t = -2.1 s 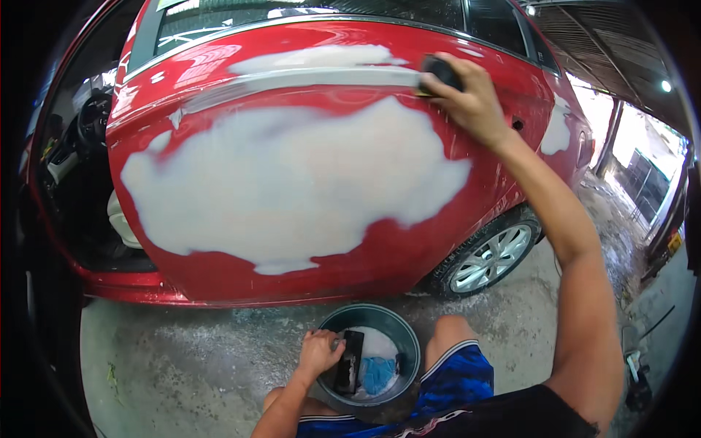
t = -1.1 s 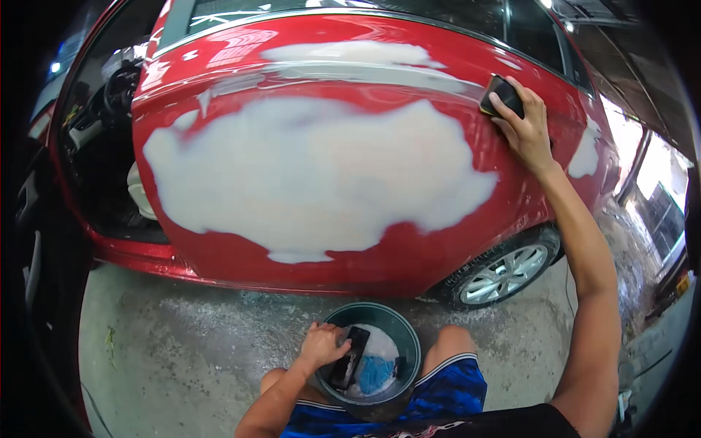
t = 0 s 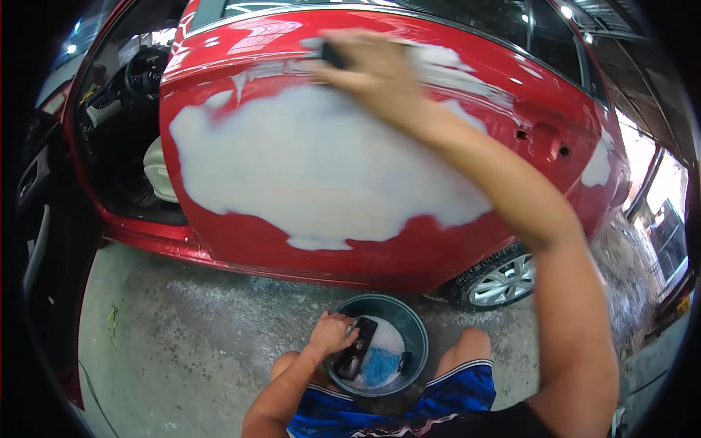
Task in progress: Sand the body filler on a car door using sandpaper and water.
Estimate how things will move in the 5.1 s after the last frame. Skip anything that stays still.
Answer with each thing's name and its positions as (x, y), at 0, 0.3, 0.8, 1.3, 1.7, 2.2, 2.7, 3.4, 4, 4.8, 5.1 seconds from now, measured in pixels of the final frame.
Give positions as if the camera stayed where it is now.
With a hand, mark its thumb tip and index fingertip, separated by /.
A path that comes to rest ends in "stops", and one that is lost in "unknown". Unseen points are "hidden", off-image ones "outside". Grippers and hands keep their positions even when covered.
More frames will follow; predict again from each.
black sanding block wrapped in sandpaper: (337, 54) (496, 87) (505, 90) (481, 80) (292, 62) (387, 261) (378, 319) (396, 320) stops
blue cloth: (380, 366) (380, 366) (380, 366) (380, 366) (380, 366) (380, 366) (391, 333) (420, 227) (483, 61) (507, 124) (334, 72)
left hand: (356, 331)/(349, 326) (353, 332)/(347, 327) (349, 334)/(342, 329) (349, 334)/(341, 328) (346, 338)/(340, 331) (347, 356)/(338, 349) (368, 360)/(357, 357) (386, 230)/(390, 190) (454, 70)/(457, 55) (507, 149)/(517, 137) (339, 77)/(317, 64)
right hand: (333, 81)/(315, 71) (487, 101)/(488, 81) (485, 101)/(484, 85) (470, 99)/(459, 85) (268, 88)/(249, 82) (384, 278)/(381, 252) (373, 325)/(372, 306) (393, 312)/(395, 296) (392, 314)/(396, 297) (389, 313)/(393, 296) (396, 315)/(397, 299)

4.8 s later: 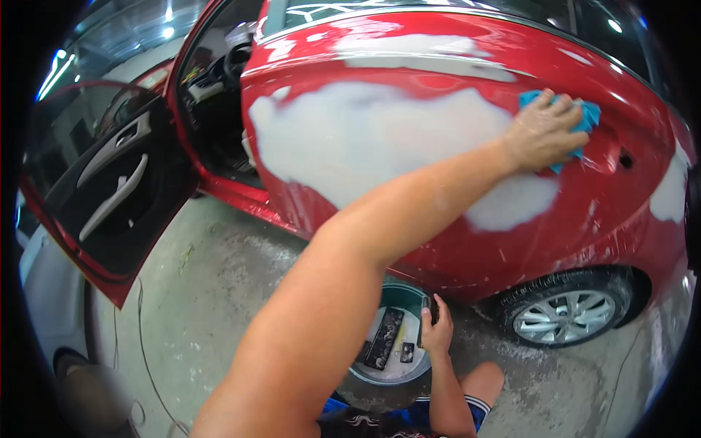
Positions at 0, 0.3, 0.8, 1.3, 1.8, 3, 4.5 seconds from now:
black sanding block wrapped in sandpaper: (428, 319) (434, 319) (436, 320) (432, 319) (407, 332) (398, 334) (309, 176)
blue cloth: (563, 123) (367, 67) (291, 180) (401, 350) stops
left hand: (569, 155)/(578, 141) (390, 71)/(370, 60) (287, 174)/(275, 181) (410, 320)/(409, 313) (392, 319)/(403, 320) (406, 321)/(403, 329) (316, 171)/(292, 174)
right hand: (424, 310)/(435, 296) (431, 315)/(439, 301) (434, 311)/(442, 296) (452, 309)/(444, 300) (423, 315)/(396, 315) (455, 320)/(455, 309) (562, 45)/(562, 26)

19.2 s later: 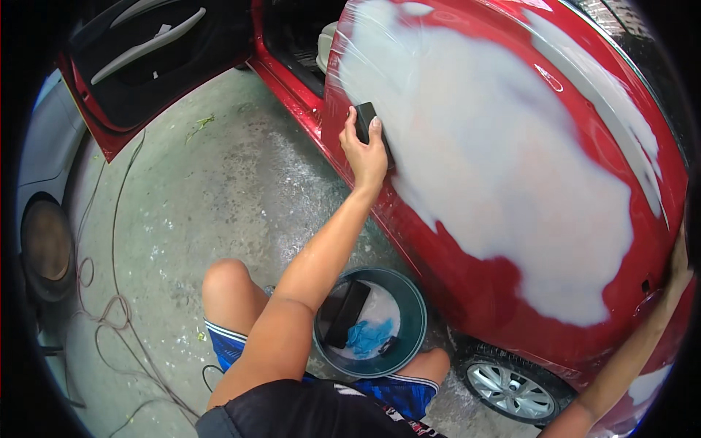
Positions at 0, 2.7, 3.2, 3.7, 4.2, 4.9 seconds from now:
black sanding block wrapped in sandpaper: (369, 127) outside (433, 98) (385, 260) (392, 315) (390, 317)
blue cloth: (369, 337) (369, 337) (369, 337) (369, 337) (369, 337) (395, 308)
left hand: (366, 110)/(341, 99) outside (441, 99)/(416, 67) (383, 243)/(380, 218) (389, 304)/(394, 285) (347, 333)/(353, 325)

